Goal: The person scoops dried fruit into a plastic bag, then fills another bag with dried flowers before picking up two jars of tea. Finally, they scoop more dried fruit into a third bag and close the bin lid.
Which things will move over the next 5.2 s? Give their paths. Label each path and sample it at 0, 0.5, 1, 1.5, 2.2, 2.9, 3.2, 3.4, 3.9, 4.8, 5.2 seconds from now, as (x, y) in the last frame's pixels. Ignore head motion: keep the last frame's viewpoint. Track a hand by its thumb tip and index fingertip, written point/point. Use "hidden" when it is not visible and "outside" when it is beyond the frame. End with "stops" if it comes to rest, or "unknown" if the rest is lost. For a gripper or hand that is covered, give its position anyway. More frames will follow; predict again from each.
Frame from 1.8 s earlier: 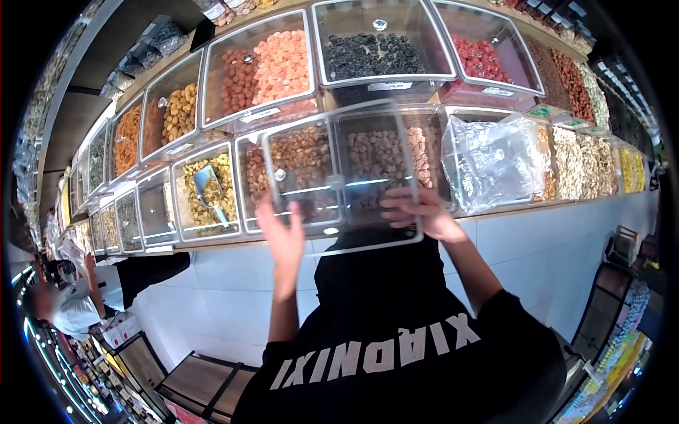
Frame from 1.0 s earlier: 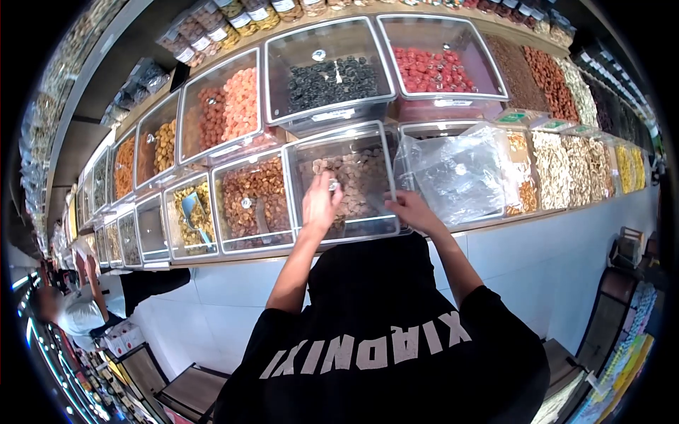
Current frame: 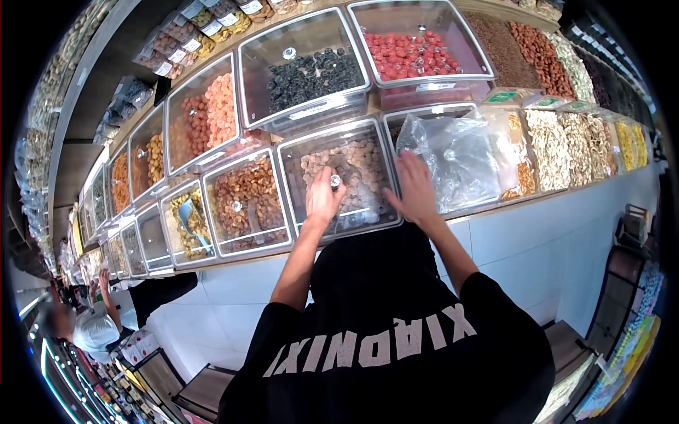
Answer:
left hand: (341, 185)/(333, 175) (334, 205)/(316, 182) (329, 207)/(315, 186) (404, 232)/(404, 225) (451, 206)/(445, 179) (554, 196)/(553, 199) (572, 194)/(570, 210) (598, 221)/(599, 206) (598, 240)/(605, 226) (585, 133)/(582, 113) (552, 67)/(540, 51)
right hand: (388, 190)/(400, 157) (362, 202)/(367, 171) (384, 245)/(398, 224) (446, 249)/(461, 232) (486, 297)/(492, 296) (557, 195)/(557, 188) (576, 188)/(574, 185) (577, 199)/(555, 196) (596, 220)/(587, 210) (597, 196)/(593, 198) (601, 192)/(596, 193)

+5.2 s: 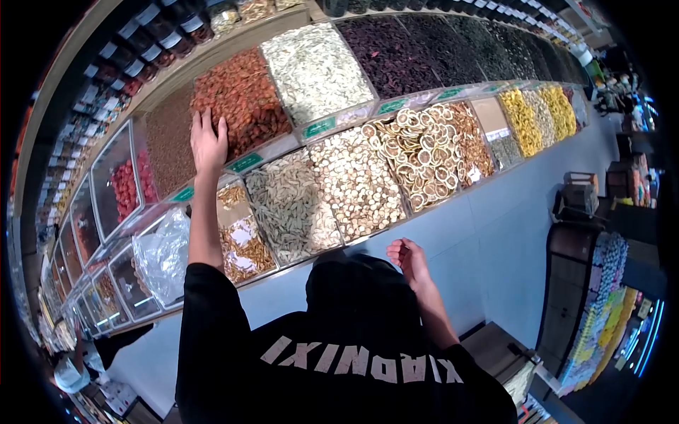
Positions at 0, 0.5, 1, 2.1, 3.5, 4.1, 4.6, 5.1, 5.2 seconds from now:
crinkled clear plastic bag: (163, 258) (163, 258) (163, 258) (172, 257) (342, 225) (302, 203) (297, 201) stops
left hand: (222, 119)/(206, 108) (413, 204)/(399, 176) (513, 282)/(525, 263) (224, 276)/(198, 268) (287, 262)/(279, 252) (277, 266)/(281, 275) (282, 171)/(269, 170) outside outside
right hand: (405, 239)/(394, 243) (430, 237)/(418, 241) (503, 243)/(491, 231) (392, 222)/(376, 234) (425, 205)/(420, 207) (350, 150)/(359, 143) (430, 140)/(432, 140) outside outside

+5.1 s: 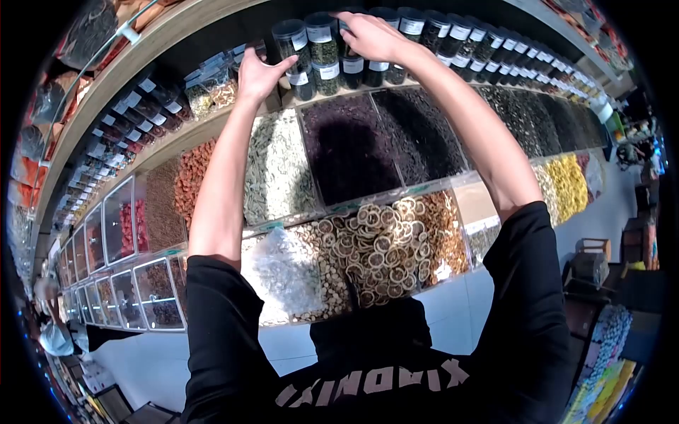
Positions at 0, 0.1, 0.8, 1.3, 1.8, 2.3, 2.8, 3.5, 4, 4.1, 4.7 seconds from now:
labeled jar of dark tea: (292, 40) (291, 40) (292, 249) (321, 344) (348, 403) (403, 411) (474, 402) (498, 376) (509, 279) (508, 255) (487, 213)
labeled jar of green tea: (323, 36) (321, 36) (418, 203) (382, 339) (394, 387) (425, 398) (484, 392) (495, 370) (512, 269) (509, 246) (493, 206)
left hand: (298, 61)/(267, 47) (304, 56)/(277, 43) (284, 259)/(267, 225) (298, 335)/(326, 327) (325, 398)/(365, 391) (402, 410)/(418, 395) (489, 401)/(485, 386) (515, 370)/(508, 362) (517, 290)/(521, 268) (516, 268)/(519, 243) (496, 227)/(490, 192)
right hand: (343, 32)/(334, 15) (330, 21)/outside (449, 183)/(420, 143) (385, 326)/(356, 331) (399, 391)/(389, 380) (456, 405)/(448, 386) (511, 389)/(500, 388) (518, 364)/(511, 359) (523, 278)/(531, 260) (519, 257)/(529, 239) (505, 218)/(517, 196)

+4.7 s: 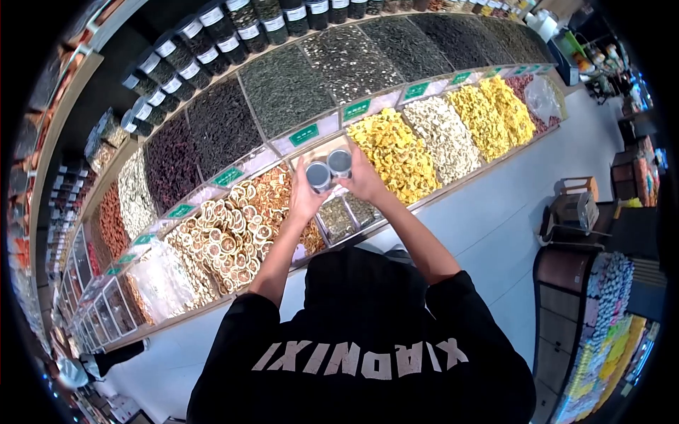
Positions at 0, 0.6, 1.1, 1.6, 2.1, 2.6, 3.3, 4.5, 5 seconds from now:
clear plastic bag with green print: (542, 99) (542, 99) (542, 99) (542, 99) (542, 99) (542, 99) (542, 99) (548, 101) (569, 129)
left hand: (330, 191)/(299, 154) (451, 239)/(451, 233) (505, 248)/(504, 245) (540, 218)/(538, 219) (553, 133)/(551, 137) (537, 114)/(538, 116) (543, 163)/(543, 165) (560, 105)/(561, 107) (594, 144)/(593, 145)
right hand: (338, 177)/(351, 145) (471, 245)/(474, 236) (507, 249)/(504, 245) (534, 211)/(533, 210) (555, 189)/(550, 195) (574, 188)/(570, 192) (569, 146)/(566, 136) (572, 115)/(574, 118) (593, 124)/(593, 121)

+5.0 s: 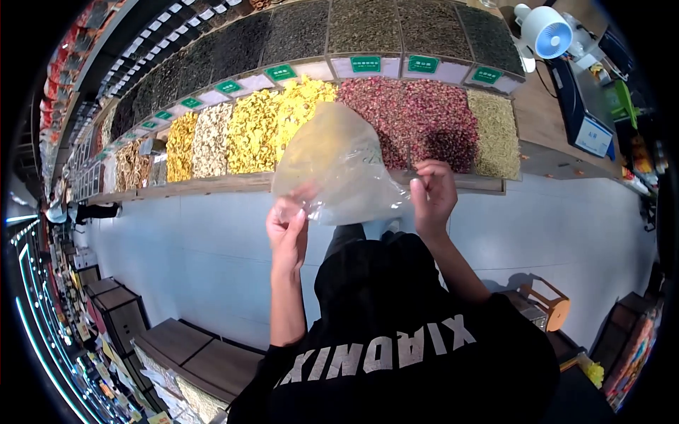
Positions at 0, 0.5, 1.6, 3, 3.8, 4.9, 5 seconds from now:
clear plastic bag with green print: (337, 170) (322, 248) (237, 248) (266, 215) (236, 229) (171, 235) (174, 231)
left hand: (303, 212)/(297, 212) (291, 263)/(288, 263) (193, 257)/(194, 256) (259, 243)/(234, 217) (182, 262)/(182, 259) (144, 238)/(145, 240) (143, 243)/(144, 245)
right hand: (412, 179)/(422, 172) (304, 267)/(297, 229) (200, 254)/(201, 239) (261, 227)/(255, 220) (244, 237)/(241, 231) (151, 231)/(148, 229) (157, 223)/(154, 221)

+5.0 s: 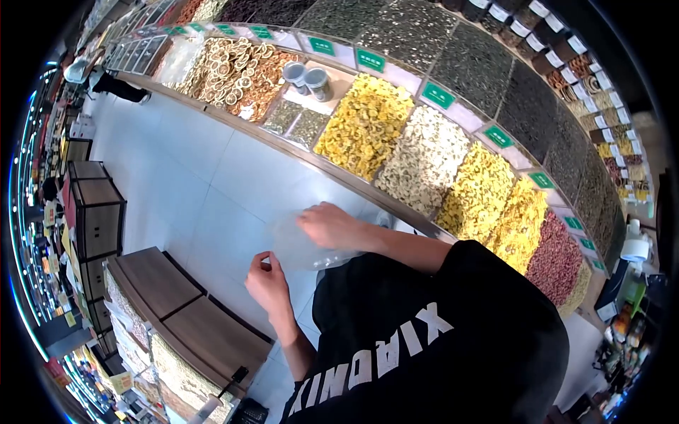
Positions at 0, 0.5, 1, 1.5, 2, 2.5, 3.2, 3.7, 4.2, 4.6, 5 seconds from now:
clear plastic bag with green print: (313, 242) (270, 201) (224, 185) (195, 153) (181, 157) (154, 135) (134, 127) (137, 114) (139, 103) (131, 93) (131, 97)
left hand: (272, 256)/(270, 258) (218, 215)/(215, 210) (186, 203)/(184, 203) (181, 175)/(179, 179) (149, 165)/(148, 165) (144, 139)/(144, 137) (130, 134)/(130, 134) (124, 109)/(124, 109) (126, 96)/(126, 96) (121, 92)/(121, 88) (117, 97)/(116, 97)
right hand: (313, 235)/(308, 227) (322, 190)/(326, 191) (257, 173)/(267, 171) (186, 183)/(182, 171) (203, 144)/(203, 141) (156, 144)/(160, 132) (130, 137)/(131, 132) (131, 108)/(133, 106) (144, 100)/(147, 99) (135, 93)/(137, 94) (132, 95)/(135, 96)

